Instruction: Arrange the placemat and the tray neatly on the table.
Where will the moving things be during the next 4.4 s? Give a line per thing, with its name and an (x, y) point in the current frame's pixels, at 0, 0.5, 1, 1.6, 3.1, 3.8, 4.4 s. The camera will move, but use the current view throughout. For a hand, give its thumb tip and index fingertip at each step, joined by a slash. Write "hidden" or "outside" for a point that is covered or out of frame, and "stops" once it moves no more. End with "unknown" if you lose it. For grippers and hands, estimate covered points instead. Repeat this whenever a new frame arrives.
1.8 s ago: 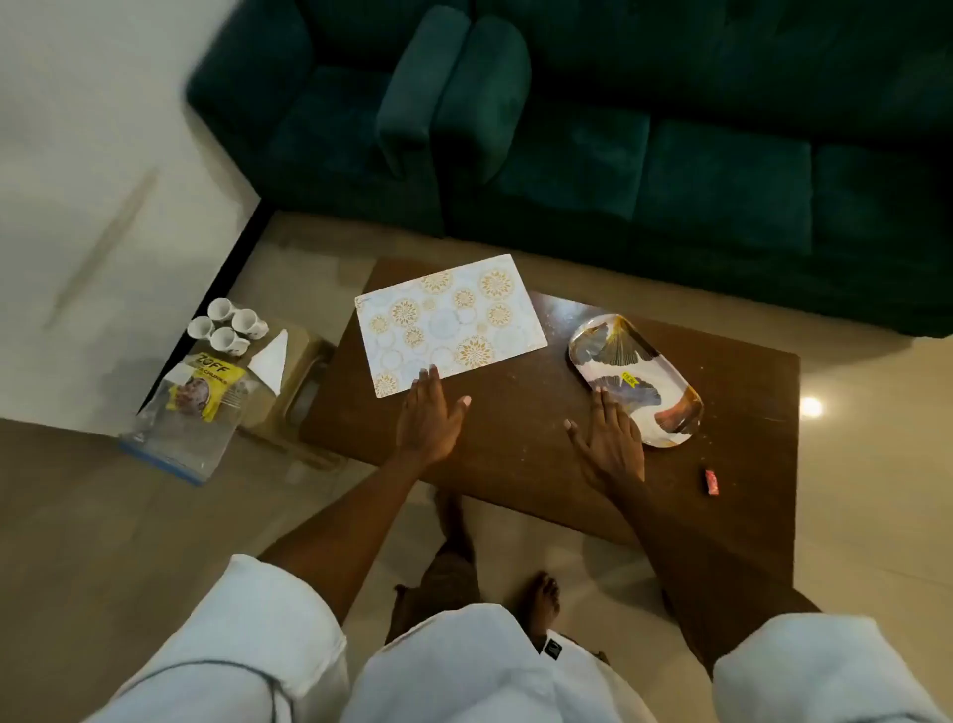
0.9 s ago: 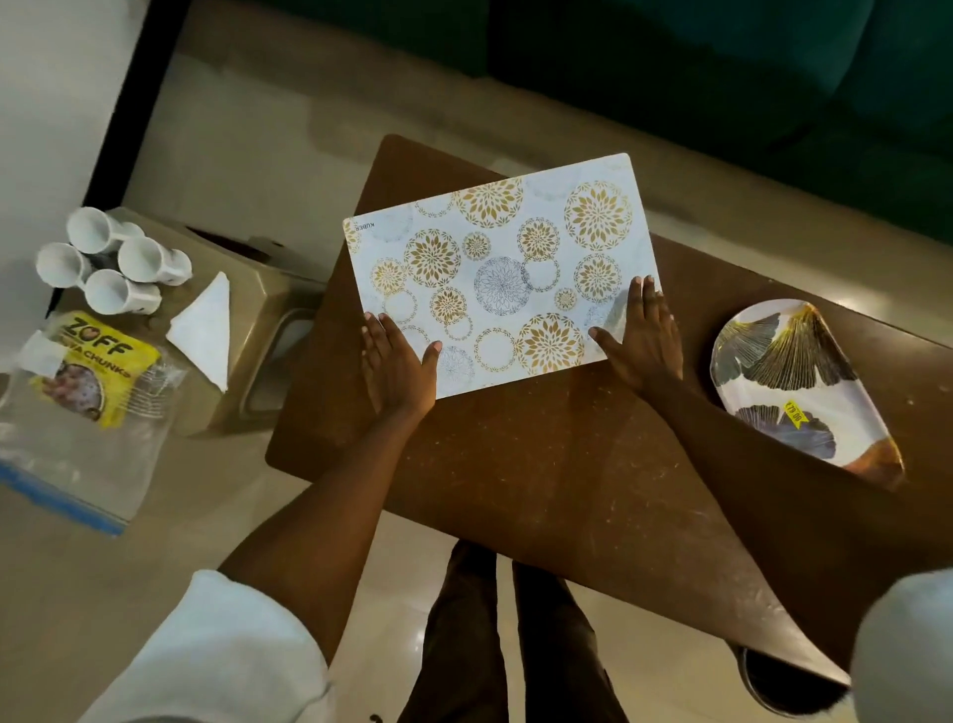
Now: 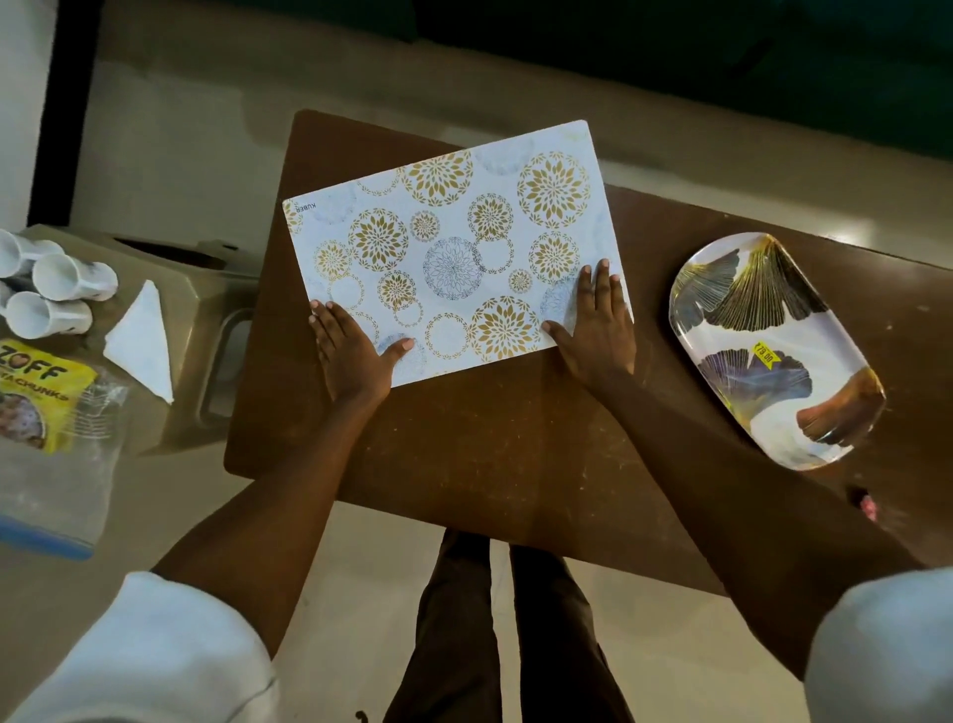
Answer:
white placemat with gold floral pattern: (456, 261) (521, 318) (523, 321) (577, 359) (601, 368) (634, 391) (626, 385)
oval tray with leaf print: (774, 350) (774, 350) (779, 348) (942, 377) (951, 389) stops
left hand: (412, 340)/(326, 308) (460, 381)/(388, 326) (465, 386)/(397, 327) (516, 416)/(458, 348) (545, 429)/(513, 330) (565, 445)/(541, 347) (563, 442)/(535, 345)
right hand: (546, 321)/(591, 270) (634, 396)/(664, 378) (750, 389)/(729, 392) (897, 424)/(896, 422) (638, 445)/(707, 378) (666, 470)/(737, 404) (662, 460)/(732, 392)

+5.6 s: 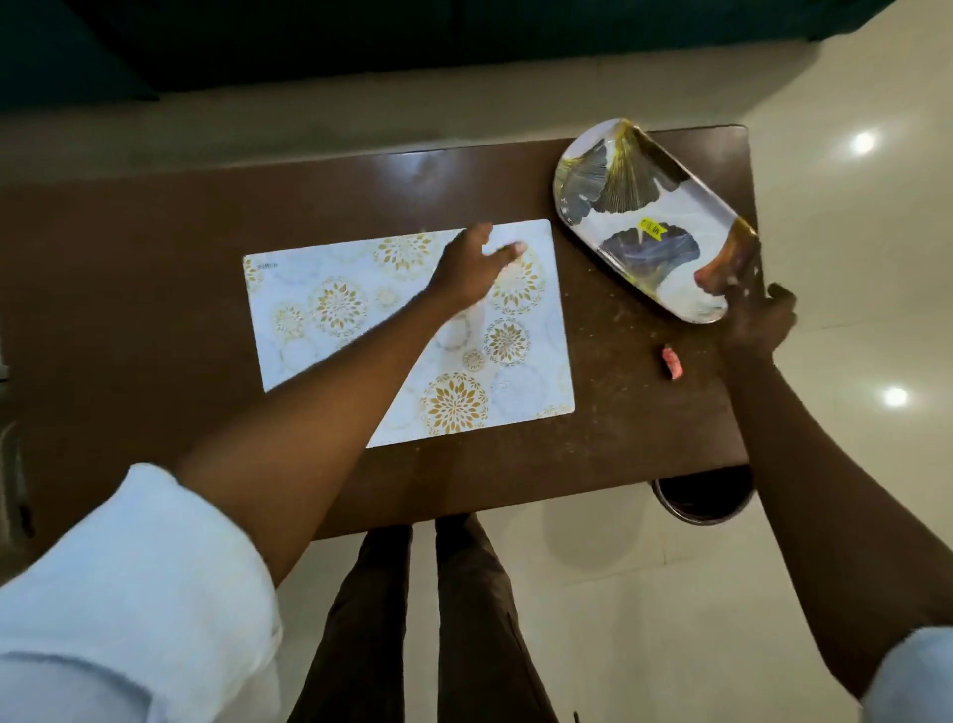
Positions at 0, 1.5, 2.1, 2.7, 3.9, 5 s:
oval tray with leaf print: (655, 222) (449, 298) (406, 333) (419, 332) stops
left hand: (522, 247)/(501, 247) (311, 333)/(308, 330) (279, 371)/(272, 362) (292, 368)/(286, 360) (294, 381)/(288, 372) (296, 380)/(290, 372)
right hand: (730, 278)/(759, 286) (577, 293)/(575, 291) (525, 318)/(528, 315) (535, 319)/(536, 314) stops

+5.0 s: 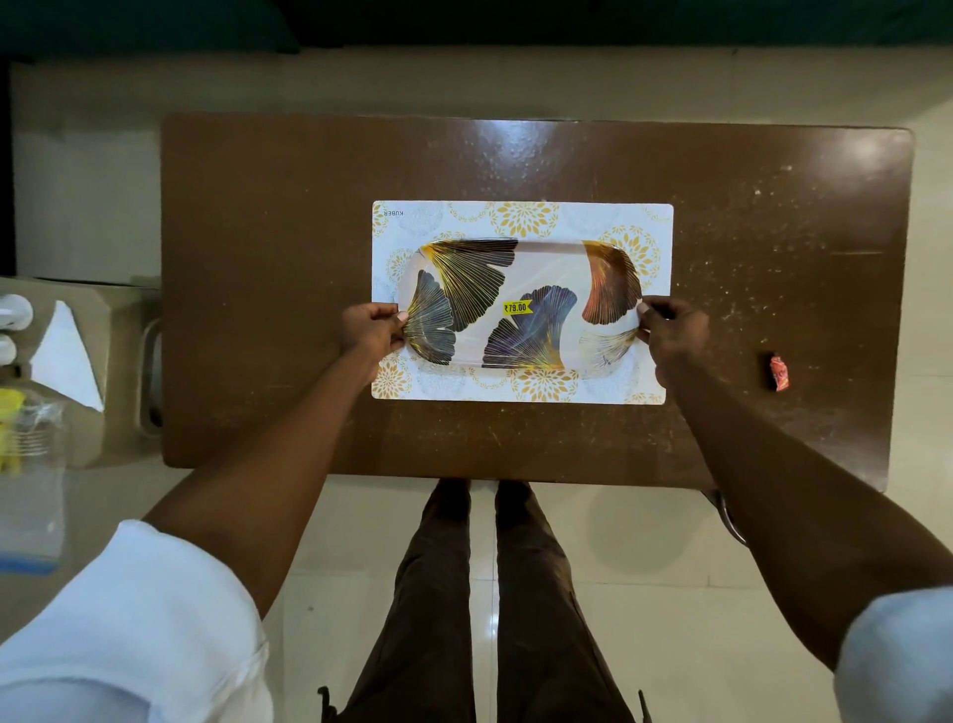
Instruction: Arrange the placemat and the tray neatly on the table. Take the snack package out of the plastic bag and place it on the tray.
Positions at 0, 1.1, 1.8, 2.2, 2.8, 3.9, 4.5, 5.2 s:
clear zip bag with blue seal: (30, 480) (30, 480) (30, 480) outside outside (452, 426) (654, 491) (586, 682)
yellow Zoff soya chunks packet: (10, 428) (10, 428) (10, 428) outside outside (485, 360) (601, 419) hidden
yellow Zoff soya chunks packet: hidden hidden hidden hidden hidden (378, 425) (548, 466) hidden
left hand: (404, 324)/(397, 316) outside outside outside outside (274, 441)/(258, 385) (515, 469)/(518, 377) (416, 594)/(421, 470)
right hand: (643, 309)/(644, 303) (77, 375)/(86, 368) (10, 475)/outside outside outside (646, 399)/(636, 388) (887, 462)/(900, 432) (437, 465)/(503, 411)

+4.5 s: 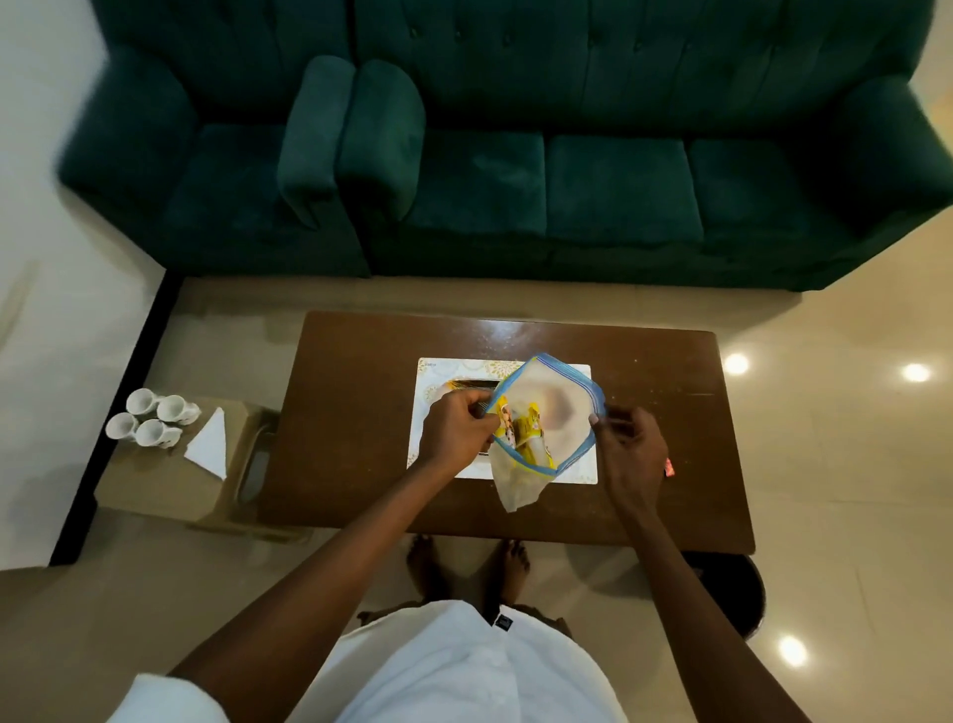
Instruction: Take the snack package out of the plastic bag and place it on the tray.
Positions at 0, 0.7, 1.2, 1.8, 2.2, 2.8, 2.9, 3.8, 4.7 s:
clear zip bag with blue seal: (536, 429) (510, 461) (519, 484) (480, 458) (381, 454) (349, 445) stops
yellow Zoff soya chunks packet: (532, 437) hidden hidden (466, 437) (453, 435) (523, 434) (523, 439) (495, 392) (480, 394)
yellow Zoff soya chunks packet: (503, 423) hidden hidden (452, 476) (431, 482) (484, 476) (484, 479) (458, 437) (467, 374)
left hand: (492, 420)/(494, 397) (464, 439)/(466, 409) (470, 471)/(476, 444) (424, 461)/(421, 435) (330, 437)/(322, 425) (353, 440)/(352, 431) (358, 448)/(358, 440) (449, 400)/(462, 399) (482, 403)/(468, 393)
right hand: (597, 415)/(603, 409) (465, 436)/(490, 428) (487, 458)/(521, 447) (448, 441)/(475, 436) (437, 453)/(444, 437) (495, 453)/(504, 440) (496, 458)/(505, 445) (468, 410)/(476, 395) (479, 394)/(486, 391)

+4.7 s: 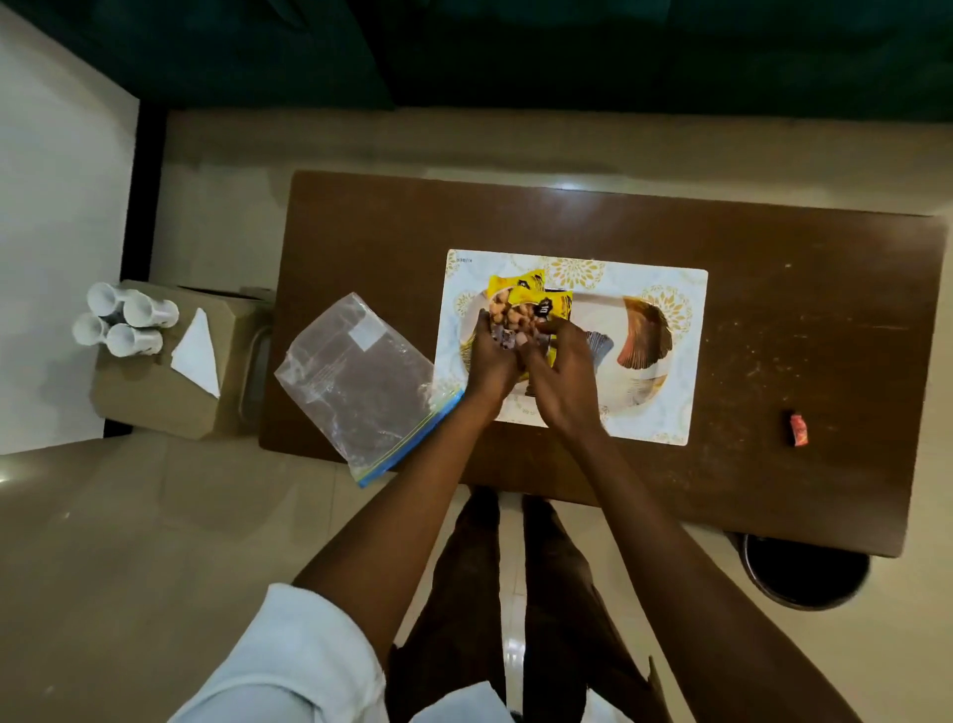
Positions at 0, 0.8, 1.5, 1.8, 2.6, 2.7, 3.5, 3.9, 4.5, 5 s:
yellow Zoff soya chunks packet: (533, 321) (509, 328) (499, 355) (502, 362) (506, 364) (509, 362) (553, 353) (544, 325) (505, 313) (507, 310)
yellow Zoff soya chunks packet: (514, 295) (490, 297) (491, 304) (491, 304) (500, 310) (499, 311) (491, 350) (490, 360) (497, 368) (493, 370)
left hand: (533, 343)/(514, 321) (487, 335)/(451, 317) (492, 372)/(466, 359) (473, 347)/(451, 329) (509, 309)/(498, 288) (509, 315)/(496, 297) (466, 360)/(457, 359) (465, 370)/(454, 362) (464, 370)/(453, 360) (476, 320)/(469, 311)
right hand: (529, 337)/(541, 328) (531, 331)/(545, 322) (527, 371)/(541, 358) (551, 384)/(562, 376) (509, 384)/(506, 391) (509, 380)/(510, 386) (563, 384)/(574, 372) (578, 340)/(571, 326) (520, 292)/(511, 280) (533, 332)/(543, 327)

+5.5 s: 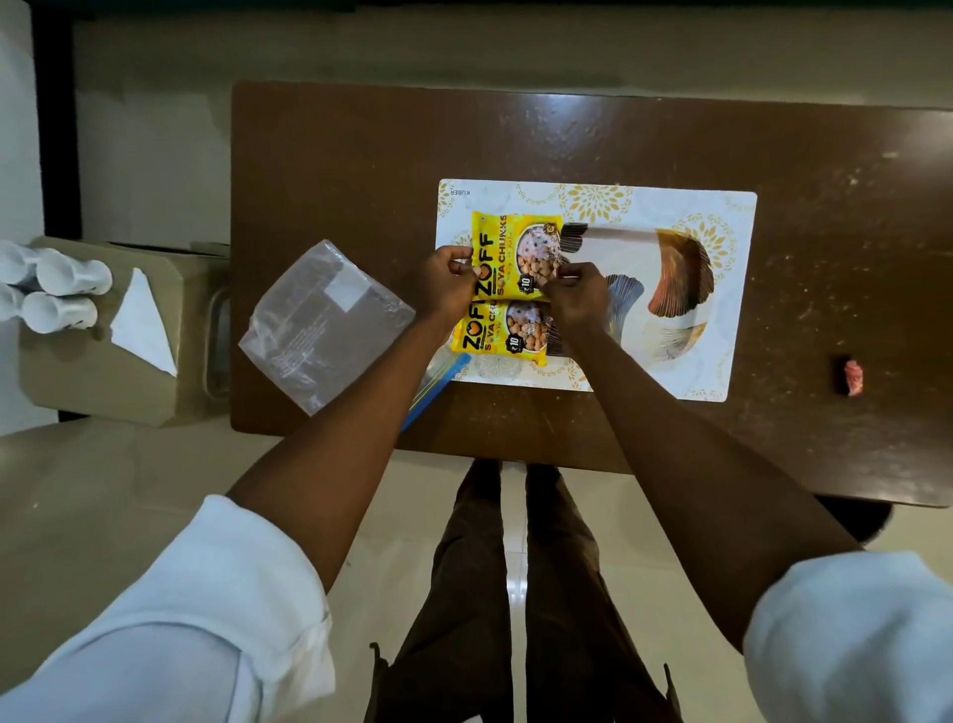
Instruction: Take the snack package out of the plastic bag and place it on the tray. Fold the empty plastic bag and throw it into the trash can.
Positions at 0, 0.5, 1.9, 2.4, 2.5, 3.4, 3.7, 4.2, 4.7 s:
clear zip bag with blue seal: (340, 331) (340, 331) (340, 331) (340, 331) (340, 331) (337, 359) (275, 328) outside hidden
left hand: (472, 274)/(467, 256) (466, 270)/(465, 257) (451, 311)/(447, 289) (380, 409)/(382, 388) (341, 421)/(343, 404) (296, 398)/(290, 385) (207, 362)/(185, 358) outside unknown
right hand: (541, 286)/(558, 278) (546, 289)/(557, 290) (550, 293)/(563, 296) (464, 377)/(468, 380) (429, 383)/(433, 390) (357, 327)/(377, 320) (327, 306)/(339, 304) (140, 284)/(206, 216) unknown

